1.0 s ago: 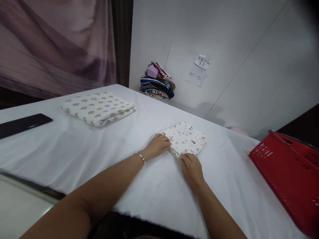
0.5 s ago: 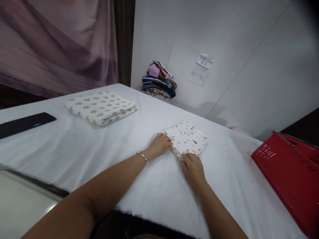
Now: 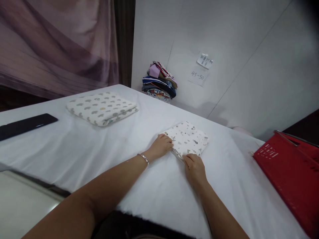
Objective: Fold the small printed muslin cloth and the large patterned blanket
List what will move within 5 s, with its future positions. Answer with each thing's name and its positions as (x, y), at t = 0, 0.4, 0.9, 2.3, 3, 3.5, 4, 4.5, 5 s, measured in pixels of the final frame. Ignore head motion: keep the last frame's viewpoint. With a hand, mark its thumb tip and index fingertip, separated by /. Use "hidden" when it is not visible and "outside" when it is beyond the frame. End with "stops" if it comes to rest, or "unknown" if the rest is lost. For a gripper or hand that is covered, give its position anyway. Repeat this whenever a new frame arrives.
left hand: (172, 148)/(172, 149) (175, 150)/(173, 151) (178, 155)/(178, 158) (160, 138)/(161, 134) (159, 135)/(163, 132) (176, 154)/(180, 148) (176, 155)/(180, 148) (176, 156)/(180, 149) (175, 158)/(180, 149)
right hand: (185, 160)/(182, 157) (188, 157)/(185, 154) (187, 157)/(184, 154) (185, 163)/(182, 156) (185, 162)/(180, 157) (186, 146)/(184, 141) (191, 136)/(196, 133) (185, 129)/(191, 126) (171, 124)/(176, 122)

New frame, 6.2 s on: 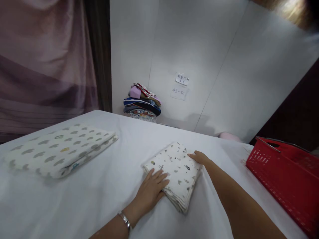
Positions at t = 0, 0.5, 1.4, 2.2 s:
small printed muslin cloth: (174, 172) (185, 177) (185, 176) (183, 176)
left hand: (164, 193)/(171, 182) (161, 193)/(174, 184) (175, 214)/(182, 208) (174, 220)/(182, 216)

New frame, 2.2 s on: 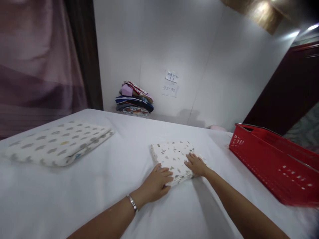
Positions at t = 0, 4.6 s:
right hand: (186, 163)/(186, 156) (151, 149)/(154, 140)

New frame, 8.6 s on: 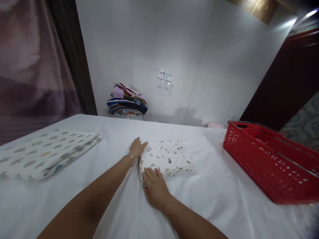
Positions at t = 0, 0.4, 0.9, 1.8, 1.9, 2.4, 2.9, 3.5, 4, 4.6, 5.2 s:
left hand: (147, 143)/(141, 139) (153, 160)/(153, 154) (158, 164)/(157, 156) (158, 166)/(157, 158) (158, 166)/(157, 159) (159, 167)/(158, 160) (158, 158)/(153, 150) (153, 149)/(148, 144) (153, 150)/(147, 144) (152, 150)/(148, 144) (147, 153)/(140, 154)
right hand: (144, 188)/(141, 173) (153, 192)/(148, 183) (191, 153)/(189, 155) (189, 162)/(192, 165) (188, 161)/(192, 164) (190, 163)/(191, 163) (182, 154)/(182, 148) (176, 158)/(177, 152) (172, 148)/(174, 142) (182, 152)/(185, 147) (183, 154)/(185, 157)

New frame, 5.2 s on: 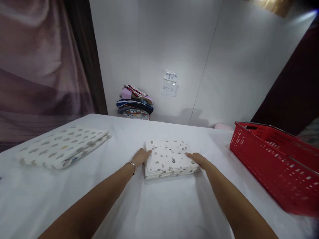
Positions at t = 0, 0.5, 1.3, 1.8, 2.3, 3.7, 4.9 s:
small printed muslin cloth: (169, 157) (171, 157) (179, 153) stops
left hand: (151, 151)/(145, 152) (155, 152)/(150, 153) (163, 142)/(160, 147) (162, 154)/(159, 155) (156, 156)/(154, 158) (155, 161)/(155, 161) (153, 163)/(156, 162)
right hand: (186, 153)/(188, 157) (188, 155)/(189, 159) (195, 154)/(195, 158) (196, 158)/(196, 161) (171, 158)/(169, 159) (157, 161)/(157, 162) (156, 163)/(157, 162)

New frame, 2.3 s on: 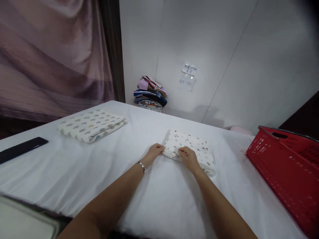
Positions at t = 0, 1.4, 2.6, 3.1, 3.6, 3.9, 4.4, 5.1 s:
left hand: (166, 147)/(164, 148) (164, 151)/(164, 151) (163, 152)/(165, 152) (163, 152)/(166, 151) (162, 152)/(165, 153) (163, 153)/(165, 154) (164, 154)/(164, 153) (166, 151)/(164, 148)
right hand: (180, 151)/(178, 151) (167, 151)/(166, 152) (165, 153)/(166, 152) (167, 151)/(167, 153) (167, 152)/(165, 152) (167, 152)/(166, 152) (167, 155)/(166, 155) (166, 156)/(165, 153)

